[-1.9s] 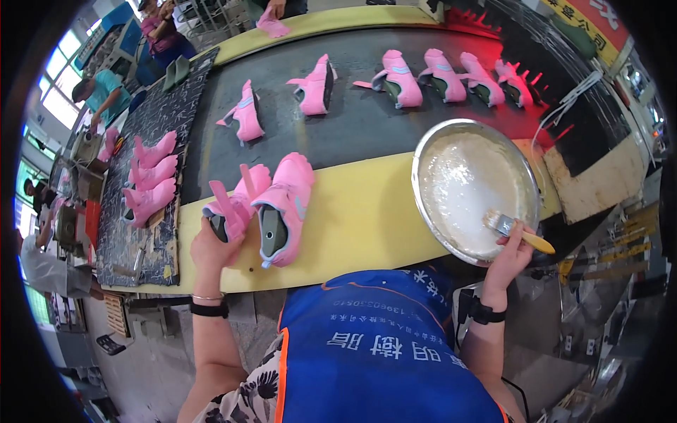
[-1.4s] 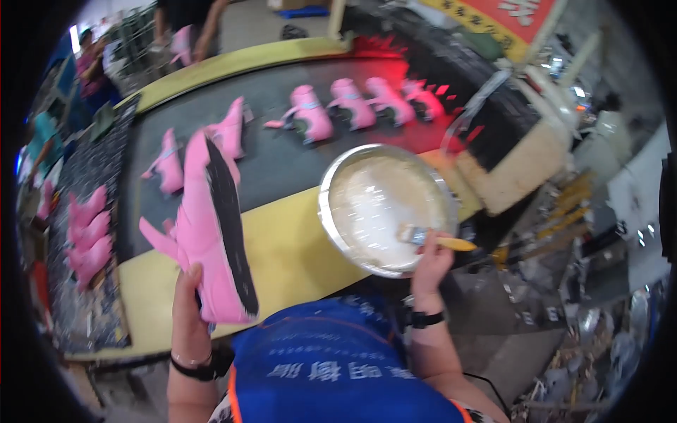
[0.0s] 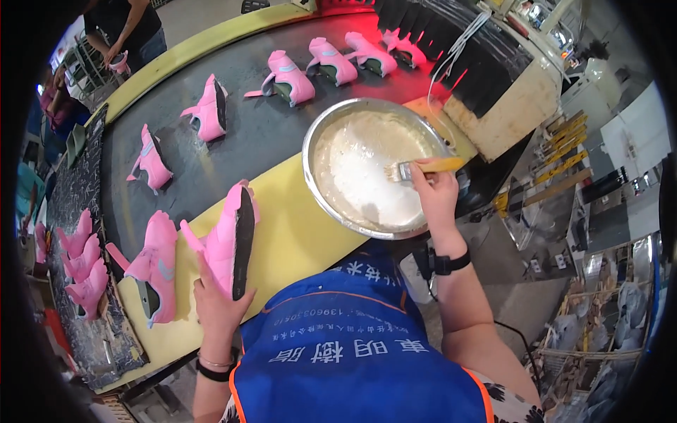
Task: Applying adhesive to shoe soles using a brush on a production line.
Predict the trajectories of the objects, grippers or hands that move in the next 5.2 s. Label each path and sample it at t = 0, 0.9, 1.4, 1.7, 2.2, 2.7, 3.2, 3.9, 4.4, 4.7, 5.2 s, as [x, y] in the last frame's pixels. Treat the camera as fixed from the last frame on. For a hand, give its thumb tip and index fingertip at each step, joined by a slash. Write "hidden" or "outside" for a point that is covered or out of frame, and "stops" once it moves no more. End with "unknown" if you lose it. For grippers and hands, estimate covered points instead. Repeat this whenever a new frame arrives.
yellow-handled glue brush: [425, 167] [417, 180] [388, 166] [371, 175] [387, 167] [387, 218] [368, 235] [384, 158] [391, 198] [424, 192] [419, 193]
pink strap shoe: [230, 241] [314, 223] [313, 221] [307, 223] [313, 226] [317, 230] [315, 228] [312, 224] [309, 229] [242, 228] [126, 168]
left hand: [241, 291]/[197, 255] [283, 254]/[277, 216] [279, 252]/[280, 217] [275, 249]/[278, 216] [285, 262]/[280, 222] [298, 271]/[278, 227] [293, 269]/[281, 229] [283, 262]/[279, 222] [290, 278]/[285, 235] [213, 260]/[247, 246] [136, 173]/[136, 174]
right hand: [414, 166]/[416, 165] [407, 179]/[408, 166] [376, 171]/[377, 165] [365, 176]/[368, 171] [377, 164]/[387, 168] [379, 206]/[389, 216] [358, 229]/[370, 233] [375, 157]/[383, 158] [377, 190]/[385, 195] [419, 184]/[422, 189] [414, 187]/[416, 192]

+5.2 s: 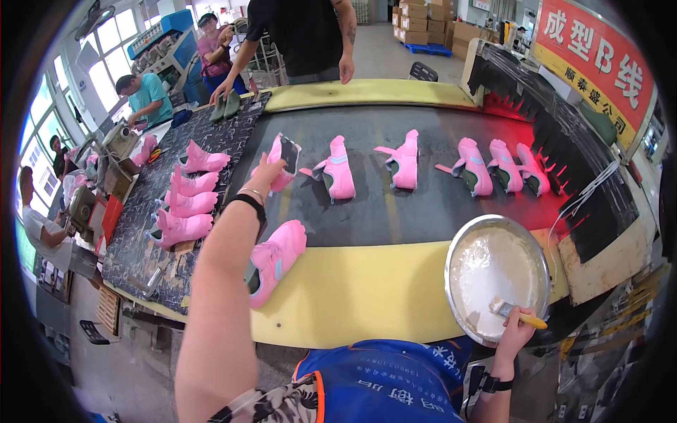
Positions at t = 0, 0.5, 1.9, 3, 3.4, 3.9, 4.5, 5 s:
yellow-handled glue brush: [517, 314] [518, 315] [518, 318] [520, 313] [519, 314] [516, 318] [502, 313] [507, 296]
pink strap shoe: [281, 162] [295, 161] [290, 167] [302, 165] stops
pink strap shoe: [182, 227] [182, 227] [182, 227] [179, 227] [203, 241] [226, 250] [221, 209] [416, 302]
left hand: [290, 172]/[286, 171] [296, 192]/[286, 195] [295, 196]/[279, 189] [171, 227]/[157, 215] [196, 233]/[189, 237] [222, 258]/[199, 251] [198, 258]/[221, 242] [356, 314]/[371, 301]
right hand: [516, 307]/[516, 312] [517, 308]/[516, 313] [518, 311]/[517, 315] [521, 306]/[519, 313] [518, 307]/[516, 312] [517, 312]/[515, 315] [499, 307]/[502, 308] [501, 296]/[507, 296]

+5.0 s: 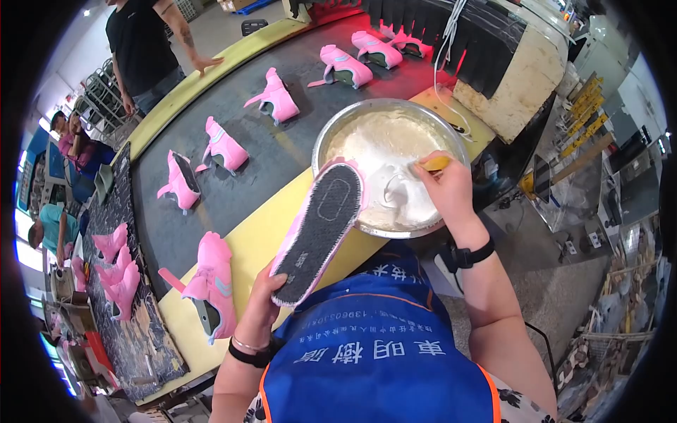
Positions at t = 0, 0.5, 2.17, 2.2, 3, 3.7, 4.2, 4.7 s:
yellow-handled glue brush: [421, 168] [374, 204] [387, 238] [382, 240] [394, 223] [370, 194] [340, 173] [401, 147]
pink strap shoe: [318, 232] [315, 231] [325, 238] [325, 238] [323, 236] [315, 239] [306, 237] [308, 241]
left hand: [280, 277]/[294, 254] [278, 262]/[290, 245] [301, 285]/[302, 253] [301, 285]/[302, 253] [294, 282]/[298, 249] [287, 282]/[291, 249] [262, 264]/[283, 258] [289, 278]/[294, 257]
right hand: [414, 172]/[421, 168] [378, 204]/[372, 199] [373, 228]/[386, 233] [370, 231]/[384, 235] [383, 216]/[397, 219] [359, 196]/[373, 197] [337, 182]/[336, 169] [386, 155]/[394, 157]

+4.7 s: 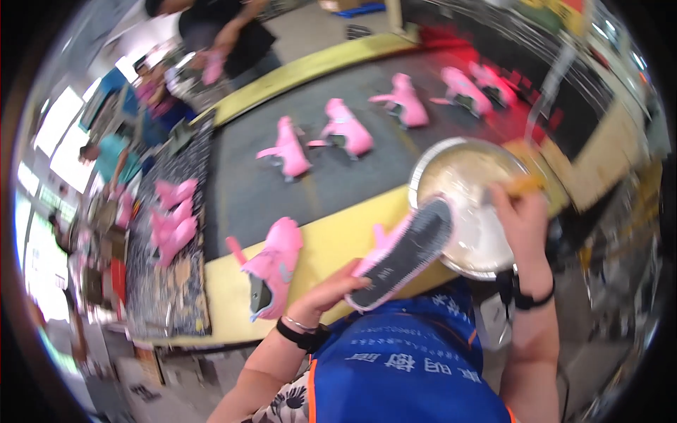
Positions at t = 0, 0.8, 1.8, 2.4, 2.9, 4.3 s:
yellow-handled glue brush: [510, 189] [519, 230] [516, 229] [513, 233] [516, 234] [508, 232]
pink strap shoe: [401, 253] [358, 218] [191, 186] [335, 224] [355, 219] [259, 185]
left hand: [370, 282]/[374, 265] [351, 262]/[364, 250] [199, 221]/[223, 191] [328, 248]/[351, 246] [353, 244]/[363, 244] [254, 171]/[258, 179]
right hand: [497, 193]/[500, 197] [522, 224]/[518, 228] [519, 223]/[516, 228] [516, 225]/[513, 233] [515, 222]/[511, 235] [509, 225]/[508, 229]

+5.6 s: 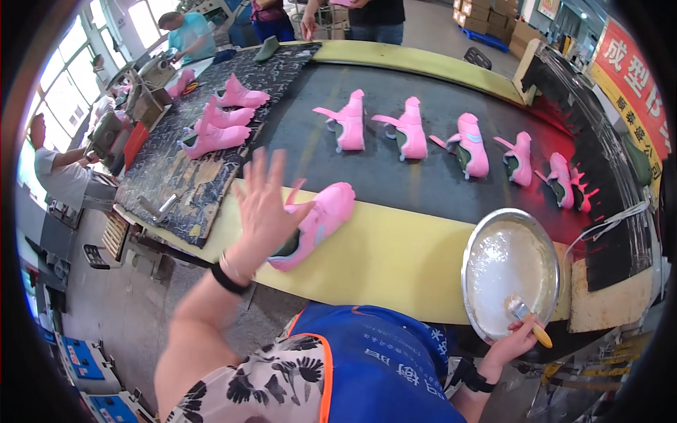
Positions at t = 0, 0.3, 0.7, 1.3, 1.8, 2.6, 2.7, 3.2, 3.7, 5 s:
yellow-handled glue brush: [529, 320] [532, 316] [526, 308] [528, 290] [512, 297] [507, 268] [513, 273] [510, 275] [492, 305] [509, 280]
pink strap shoe: [317, 222] [325, 218] [378, 264] [399, 245] [451, 284] [441, 276] [440, 274] [435, 278] [432, 274] [416, 266]
left hand: [305, 212]/[272, 166] [322, 253]/[294, 221] [355, 272]/[341, 239] [363, 271]/[373, 240] [420, 286]/[435, 258] [404, 276]/[424, 253] [403, 277]/[422, 252] [395, 289]/[414, 253] [393, 289]/[409, 253] [377, 273]/[398, 250]
right hand: [535, 316]/[530, 316] [538, 313]/[532, 312] [523, 301]/[525, 302] [520, 289]/[526, 290] [507, 299]/[513, 293] [499, 270]/[507, 269] [507, 268]/[513, 272] [504, 268]/[506, 278] [487, 290]/[488, 303] [504, 271]/[506, 279]

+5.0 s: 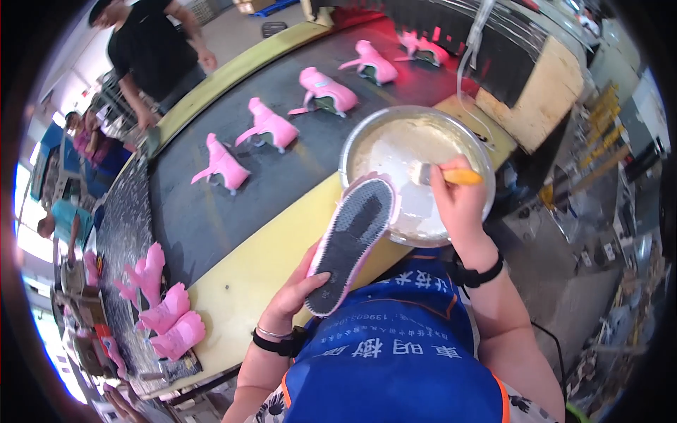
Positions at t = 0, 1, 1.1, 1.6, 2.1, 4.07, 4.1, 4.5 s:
yellow-handled glue brush: [444, 174] [450, 197] [452, 197] [446, 198] [449, 196] [418, 180] [423, 178] [373, 220]
pink strap shoe: [351, 243] [190, 203] [187, 200] [192, 196] stops
pink strap shoe: [178, 335] [178, 335] [178, 335] [178, 335] [194, 325] [332, 246] [331, 245] [323, 244]
left hand: [329, 277]/[332, 239] [201, 216]/[184, 209] [207, 214]/[189, 206] [169, 294]/[150, 291] [164, 333]/[163, 335] [298, 280]/[303, 242] [298, 279]/[305, 242] [294, 272]/[298, 237]
right hand: [433, 172]/[441, 176] [447, 192]/[452, 198] [449, 192]/[452, 198] [437, 190]/[446, 201] [442, 187]/[448, 197] [409, 187]/[419, 183] [412, 185]/[422, 181] [371, 228]/[366, 221]

